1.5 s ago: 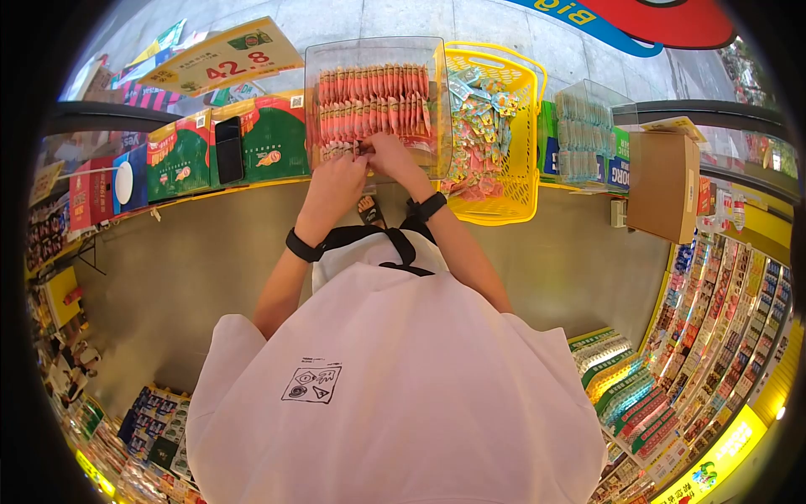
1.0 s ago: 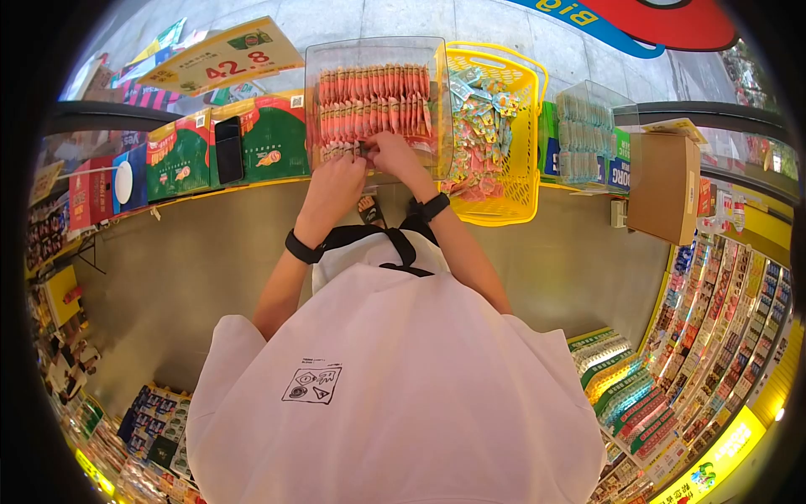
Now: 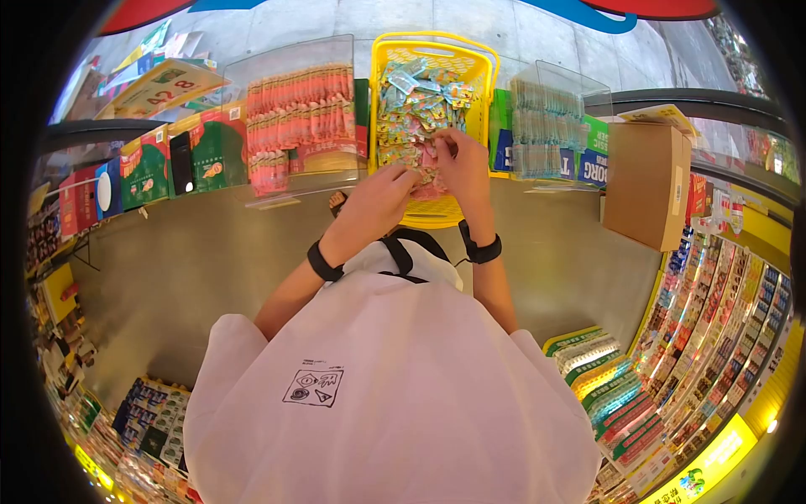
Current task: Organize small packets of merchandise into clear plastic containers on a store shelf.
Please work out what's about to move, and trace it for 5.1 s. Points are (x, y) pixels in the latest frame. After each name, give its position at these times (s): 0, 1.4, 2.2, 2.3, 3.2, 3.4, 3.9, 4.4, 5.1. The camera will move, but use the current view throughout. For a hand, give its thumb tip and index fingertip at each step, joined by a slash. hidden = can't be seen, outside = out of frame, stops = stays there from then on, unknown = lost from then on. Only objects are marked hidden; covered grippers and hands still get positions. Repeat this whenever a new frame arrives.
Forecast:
small stack of pink snack packets: hidden (424, 172) (430, 160) (432, 160) (440, 140) (388, 130) (309, 160) (300, 165) (287, 168)
left hand: (409, 188)/(416, 179) (420, 186)/(415, 179) (427, 160)/(418, 151) (431, 159)/(426, 156) (421, 174)/(419, 159) (346, 150)/(343, 148) (286, 174)/(284, 178) (283, 174)/(280, 178) (269, 175)/(265, 160)
right hand: (438, 137)/(436, 132) (416, 184)/(417, 158) (436, 163)/(440, 154) (441, 165)/(444, 158) (438, 139)/(441, 134) (388, 131)/(395, 128) (311, 157)/(315, 153) (305, 163)/(308, 159) (289, 168)/(293, 164)

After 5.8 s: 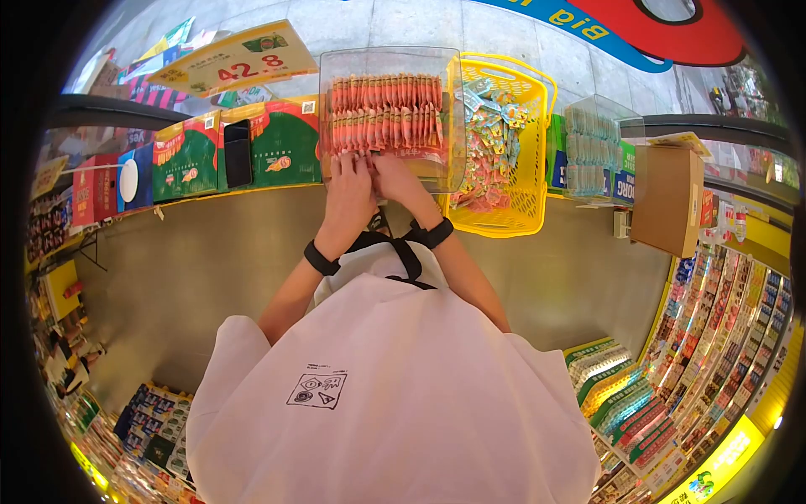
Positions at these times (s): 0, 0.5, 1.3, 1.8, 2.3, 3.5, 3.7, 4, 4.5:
small stack of light blue snack packets: hidden hidden hidden hidden hidden hidden hidden (504, 160) (500, 187)
left hand: (362, 178)/(363, 156) (369, 173)/(364, 160) (371, 180)/(372, 159) (400, 186)/(407, 161) (505, 196)/(508, 173) (491, 184)/(487, 175) (491, 185)/(488, 176) (494, 185)/(490, 175) (501, 188)/(497, 175)
right hand: (369, 174)/(369, 166) (372, 170)/(376, 167) (378, 169)/(381, 165) (408, 160)/(402, 152) (528, 163)/(521, 149) (495, 163)/(496, 151) (499, 160)/(502, 155) (505, 168)/(510, 151) (499, 189)/(503, 174)

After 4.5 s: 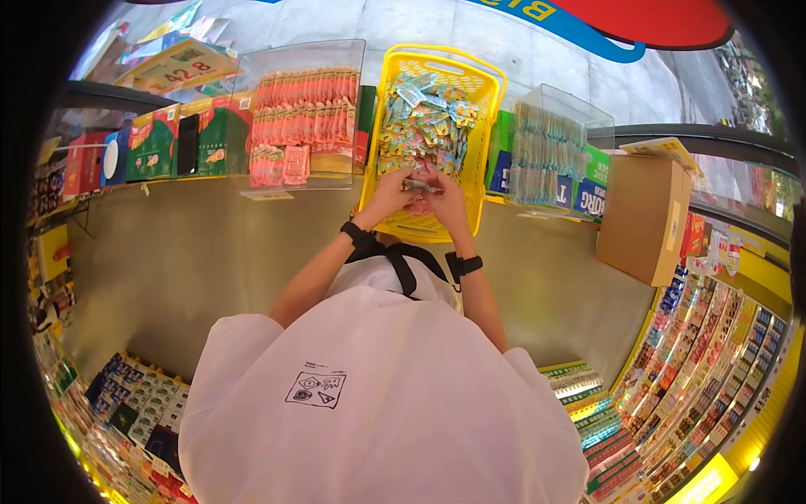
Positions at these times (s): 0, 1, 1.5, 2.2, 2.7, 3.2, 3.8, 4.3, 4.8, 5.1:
small stack of light blue snack packets: (422, 186) (495, 192) (578, 190) (557, 187) stops
left hand: (421, 188)/(420, 174) (490, 195)/(497, 180) (567, 206)/(577, 201) (560, 203)/(561, 183) (559, 200)/(563, 186) (553, 202)/(566, 184) (555, 202)/(564, 188) (567, 207)/(573, 200) (485, 180)/(480, 178) (421, 188)/(412, 187)
right hand: (420, 188)/(426, 173) (504, 200)/(505, 189) (581, 193)/(583, 190) (557, 185)/(559, 175) (554, 186)/(556, 183) (557, 188)/(558, 184) (560, 188)/(562, 181) (573, 184)/(574, 184) (505, 173)/(505, 173) (438, 168)/(441, 166)

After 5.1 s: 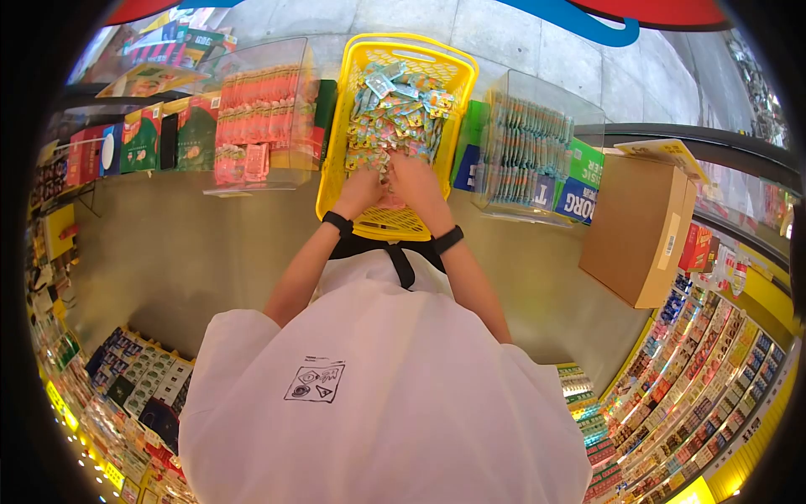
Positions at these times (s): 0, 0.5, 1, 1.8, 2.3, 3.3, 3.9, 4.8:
small stack of light blue snack packets: hidden hidden (377, 177) (398, 167) (413, 168) (557, 190) (538, 186) (537, 188)
left hand: (382, 183)/(374, 182) (377, 198)/(368, 195) (377, 190)/(372, 182) (395, 169)/(382, 167) (406, 190)/(403, 168) (539, 201)/(559, 181) (528, 204)/(542, 190) (533, 202)/(548, 190)
right hand: (393, 165)/(397, 162) (374, 190)/(378, 170) (380, 171)/(375, 162) (408, 169)/(415, 161) (404, 173)/(414, 156) (551, 184)/(553, 185) (534, 185)/(535, 178) (541, 191)/(550, 178)

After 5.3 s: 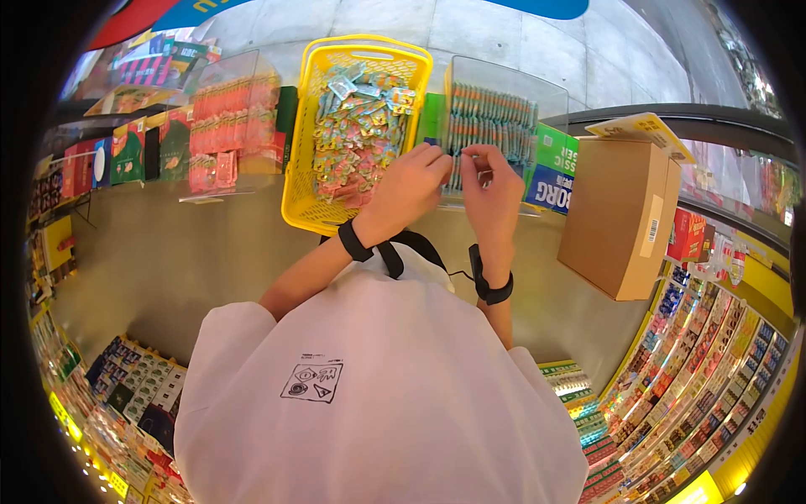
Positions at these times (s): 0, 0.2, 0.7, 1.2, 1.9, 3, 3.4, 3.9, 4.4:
small stack of light blue snack packets: hidden hidden hidden (338, 146) (341, 139) (483, 157) (520, 175) (511, 173) (507, 177)
left hand: (436, 174)/(443, 172) (378, 155)/(384, 149) (341, 159)/(329, 142) (341, 155)/(335, 142) (343, 136)/(342, 137) (482, 145)/(477, 128) (494, 201)/(510, 179) (489, 196)/(509, 173) (487, 196)/(509, 171)
right hand: (468, 158)/(471, 155) (391, 151)/(393, 146) (331, 137)/(339, 131) (331, 144)/(336, 139) (346, 145)/(353, 137) (483, 160)/(487, 146) (528, 181)/(532, 180) (509, 176)/(511, 170) (505, 178)/(510, 175)

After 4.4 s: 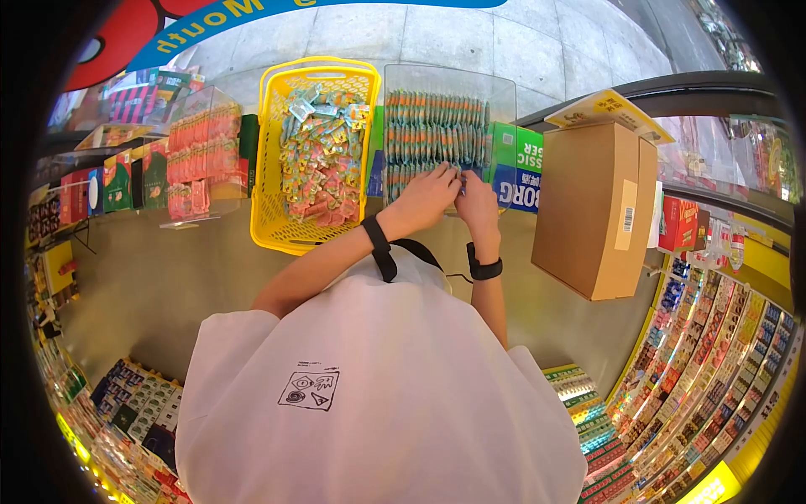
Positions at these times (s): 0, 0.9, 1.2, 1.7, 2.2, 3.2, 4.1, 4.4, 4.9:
small stack of light blue snack packets: hidden hidden hidden hidden (306, 180) (309, 176) (336, 185) (415, 183) (469, 176)
left hand: (438, 202)/(457, 174) (415, 185)/(428, 176) (340, 168)/(342, 162) (309, 193)/(306, 178) (308, 202)/(299, 188) (297, 177)/(299, 168) (309, 186)/(319, 169) (376, 191)/(397, 173) (439, 206)/(452, 180)
right hand: (458, 182)/(464, 178) (438, 169)/(436, 151) (355, 166)/(350, 149) (298, 165)/(297, 157) (299, 173)/(303, 160) (312, 173)/(317, 170) (331, 185)/(341, 175) (405, 177)/(419, 168) (471, 178)/(478, 179)

